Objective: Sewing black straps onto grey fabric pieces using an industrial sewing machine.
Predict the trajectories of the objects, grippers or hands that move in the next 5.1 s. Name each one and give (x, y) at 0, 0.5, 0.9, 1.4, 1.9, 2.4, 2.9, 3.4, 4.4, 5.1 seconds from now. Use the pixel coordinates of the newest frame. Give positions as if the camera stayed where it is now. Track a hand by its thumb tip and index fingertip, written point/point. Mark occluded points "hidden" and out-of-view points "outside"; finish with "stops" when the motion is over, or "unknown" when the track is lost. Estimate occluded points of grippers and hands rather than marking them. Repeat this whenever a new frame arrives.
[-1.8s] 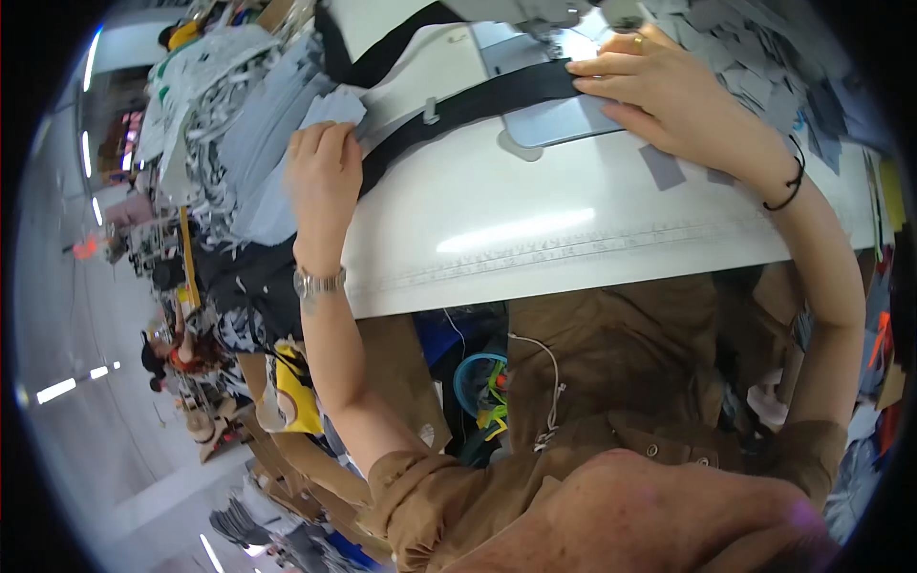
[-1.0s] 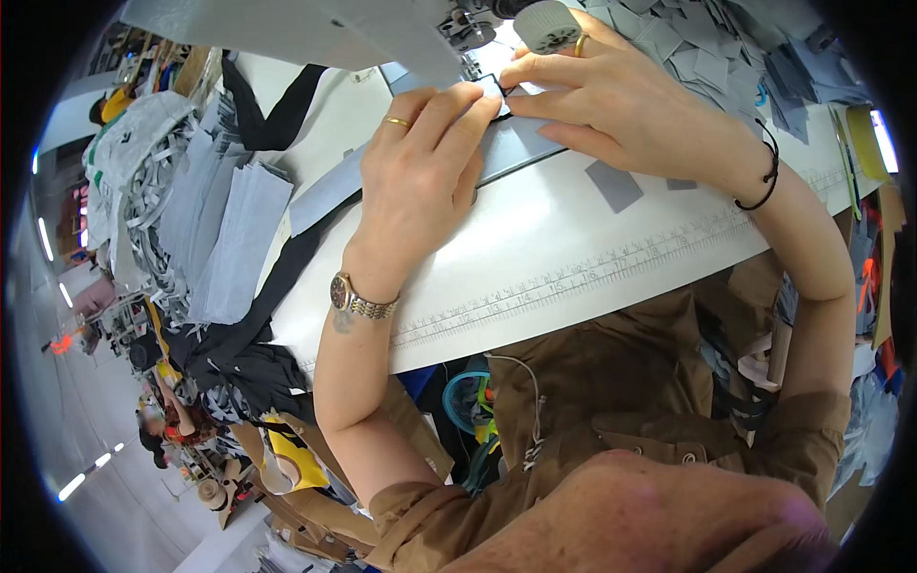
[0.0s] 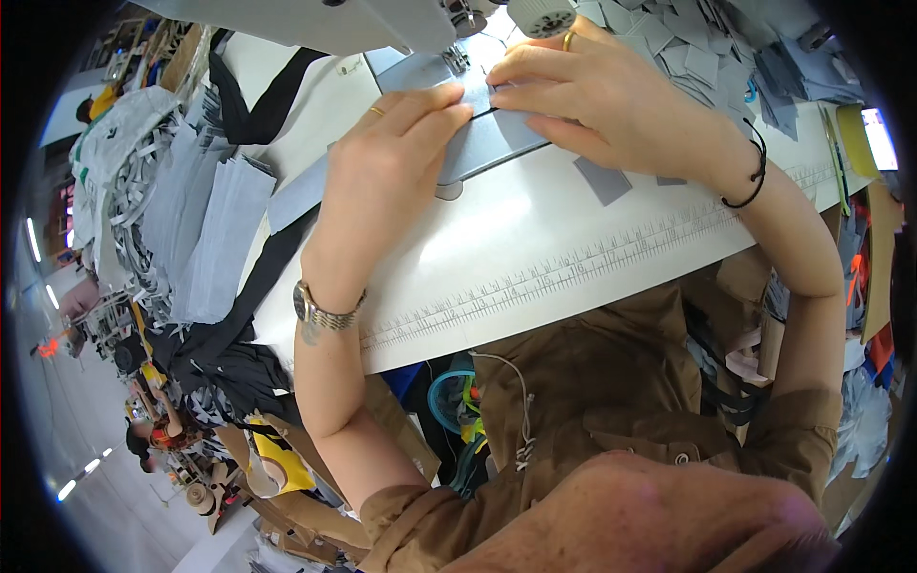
long black strap: (282, 248) (279, 254) (278, 248) (269, 243) (256, 272) (277, 325) (166, 200) (281, 319) (241, 308) (241, 301)
wide grey fabric strip: (308, 189) (315, 179) (315, 174) (306, 158) (328, 118) stops
wide grey fabric strip: hidden hidden hidden hidden hidden hidden hidden (491, 175) (408, 118) (469, 145)
left hand: (441, 132)/(469, 107) (436, 145)/(456, 111) (432, 124)/(463, 99) (415, 98)/(438, 64) (379, 211)/(376, 188) (401, 316)/(371, 340) (118, 301)/(113, 297) (435, 173)/(429, 162) (341, 203)/(338, 213) (436, 139)/(454, 104)
right hand: (535, 120)/(497, 99) (546, 133)/(499, 100) (539, 116)/(494, 88) (532, 112)/(513, 87) (575, 149)/(507, 52) (417, 351)/(362, 333) (333, 226)/(309, 198) (558, 284)/(501, 273) (516, 210)/(458, 151) (514, 166)/(494, 122)

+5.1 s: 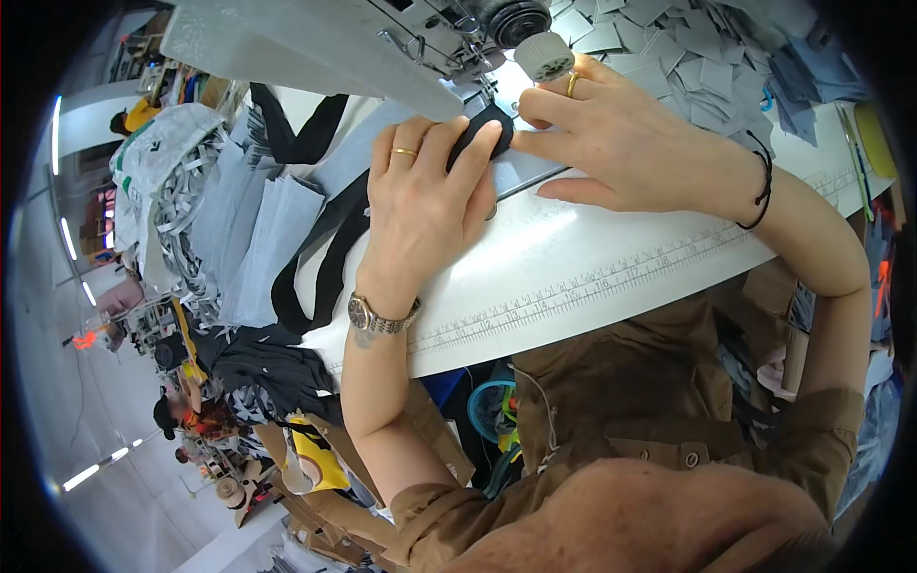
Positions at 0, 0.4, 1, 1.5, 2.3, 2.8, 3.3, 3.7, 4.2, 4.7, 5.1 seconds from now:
long black strap: (291, 308) (292, 308) (293, 316) (291, 316) (290, 310) (289, 314) (286, 312) (327, 289) (293, 316) stops
wide grey fabric strip: (504, 165) hidden hidden hidden (476, 105) (470, 107) (461, 109) (455, 113) (448, 118) (452, 117) (455, 113)
thin grey ribbon: hidden hidden hidden hidden (217, 285) (214, 299) (230, 300) (258, 325) (505, 160) (504, 153) (517, 146)
left hand: (472, 162)/(487, 128) (474, 165)/(493, 124) (493, 146)/(499, 122) (514, 135)/(505, 116) (208, 288)/(206, 287) (199, 302)/(197, 302) (219, 307)/(216, 302) (271, 306)/(263, 293) (487, 196)/(478, 191) (475, 165)/(480, 157) (496, 161)/(504, 146)
right hand: (546, 186)/(525, 145) (554, 164)/(532, 140) (563, 136)/(519, 122) (576, 120)/(543, 103) (583, 121)/(548, 112) (578, 120)/(545, 109) (567, 118)/(538, 110) (562, 122)/(532, 111) (545, 138)/(523, 117) (537, 147)/(516, 126) (540, 147)/(521, 127)

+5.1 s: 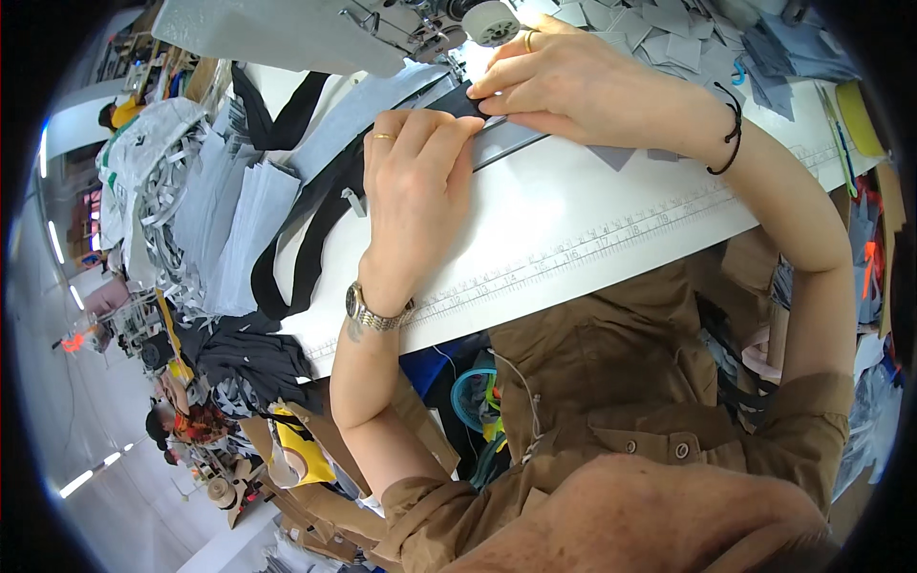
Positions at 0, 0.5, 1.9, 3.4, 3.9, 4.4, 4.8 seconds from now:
long black strap: (269, 294) (268, 294) (320, 225) (266, 290) (266, 286) stops
wide grey fabric strip: (358, 110) (358, 110) (369, 99) (391, 86) (411, 100) (415, 99) (396, 88)
thin grey ribbon: (487, 125) (485, 124) (390, 156) hidden hidden hidden hidden
left hand: (466, 140)/(473, 125) (456, 133)/(463, 122) (318, 145)/(310, 137) (438, 138)/(453, 103) (435, 116)/(453, 90) (438, 130)/(451, 99) (423, 106)/(443, 77)
right hand: (509, 125)/(491, 107) (508, 121)/(492, 106) (514, 113)/(484, 99) (520, 117)/(512, 106) (522, 109)/(501, 91) (533, 124)/(499, 105) (537, 118)/(499, 101)

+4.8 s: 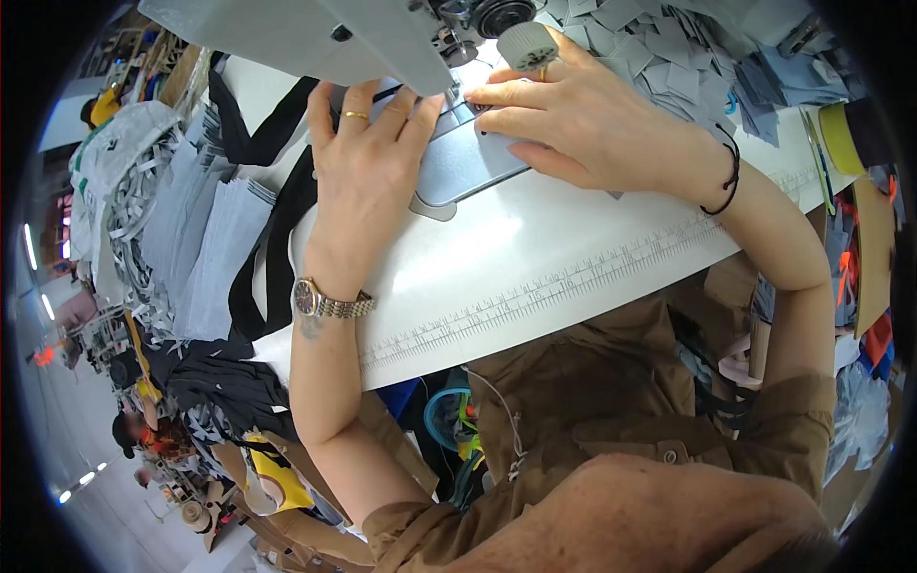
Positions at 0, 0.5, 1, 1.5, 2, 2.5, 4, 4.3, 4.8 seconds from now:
long black strap: (246, 312) (250, 332) (247, 335) (239, 357) (241, 367) (240, 365) (235, 332) (232, 340) (231, 325)
wide grey fabric strip: (384, 103) (376, 70) (438, 163) (450, 177) (447, 168) (448, 172) (456, 180) (489, 172) (505, 140)
thread snips: (818, 155) (818, 155) (818, 155) (819, 145) (504, 175) (482, 174) (800, 178) stops
left hand: (410, 124)/(433, 94) (385, 118)/(400, 91) (448, 210)/(443, 185) (462, 211)/(441, 159) (468, 209)/(439, 153) (473, 211)/(443, 151) (425, 200)/(415, 161) (436, 179)/(450, 149) (432, 151)/(457, 121)
right hand: (528, 142)/(491, 122) (522, 134)/(494, 115) (652, 207)/(649, 194) (829, 168)/(832, 163) (580, 169)/(534, 145) (552, 166)/(511, 152) (495, 160)/(488, 153) (502, 140)/(489, 138) (507, 114)/(482, 105)

